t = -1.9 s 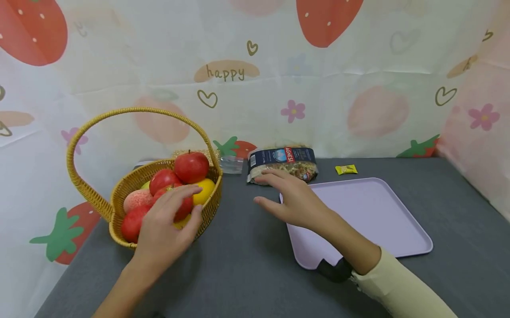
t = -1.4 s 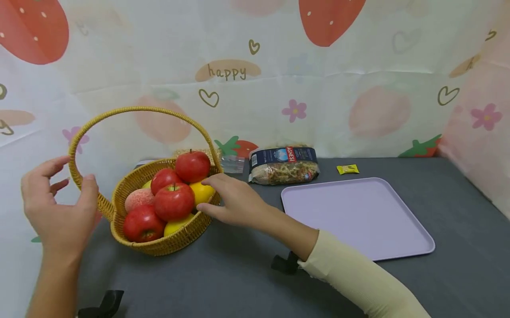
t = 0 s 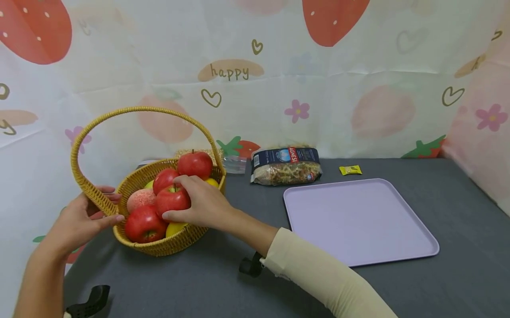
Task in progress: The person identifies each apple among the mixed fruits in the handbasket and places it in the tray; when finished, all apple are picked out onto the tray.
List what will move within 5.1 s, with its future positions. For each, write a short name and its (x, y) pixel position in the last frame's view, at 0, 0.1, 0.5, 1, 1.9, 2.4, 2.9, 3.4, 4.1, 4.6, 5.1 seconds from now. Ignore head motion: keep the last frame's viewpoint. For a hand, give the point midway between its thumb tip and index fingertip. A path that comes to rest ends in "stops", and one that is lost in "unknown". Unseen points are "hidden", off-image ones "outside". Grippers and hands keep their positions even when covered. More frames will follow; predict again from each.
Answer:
red apple: (173, 202) (174, 202) (182, 199) (203, 199) (290, 192) (300, 192) stops
red apple: (195, 166) (195, 166) (195, 166) (195, 166) (195, 166) (195, 166) (195, 166) (195, 166) (187, 166) (188, 171) (193, 182)
right hand: (173, 196) (173, 196) (181, 195) (202, 196) (281, 190) (293, 191) (292, 193) (233, 190) (184, 166) (185, 170) (191, 183)

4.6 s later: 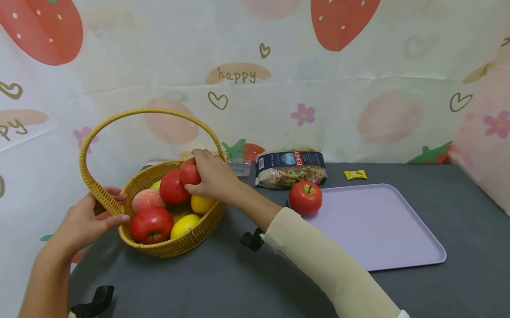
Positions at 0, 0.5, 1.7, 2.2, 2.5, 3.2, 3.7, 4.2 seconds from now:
red apple: (194, 173) (199, 183) (299, 183) (337, 180) (340, 190) (339, 196) stops
right hand: (190, 172) (196, 185) (291, 184) (326, 179) (329, 191) (321, 183) (249, 192) (184, 192)

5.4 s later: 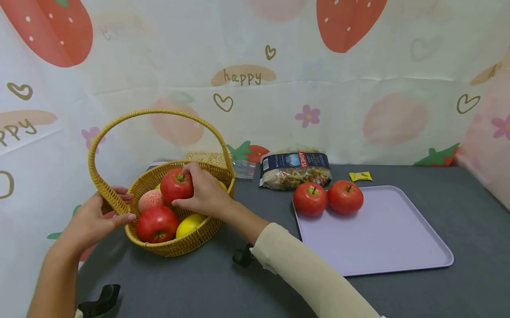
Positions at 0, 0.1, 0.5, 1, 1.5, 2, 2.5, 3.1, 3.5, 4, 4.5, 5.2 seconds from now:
red apple: (177, 185) (178, 187) (183, 193) (206, 190) (245, 193) (290, 184) (354, 173) (383, 190) stops
right hand: (181, 186) (181, 187) (188, 194) (211, 195) (248, 199) (291, 190) (348, 173) (372, 184) (366, 188) (314, 182) (189, 220) (162, 230)

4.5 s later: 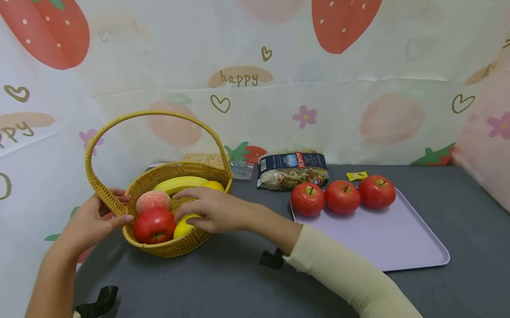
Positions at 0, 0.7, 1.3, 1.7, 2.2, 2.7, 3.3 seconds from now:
red apple: (155, 226) (152, 226) (151, 225) (154, 227) (153, 226) (170, 210) (249, 212)
right hand: (187, 221) (160, 231) (153, 226) (151, 222) (154, 222) (175, 211) (252, 216)

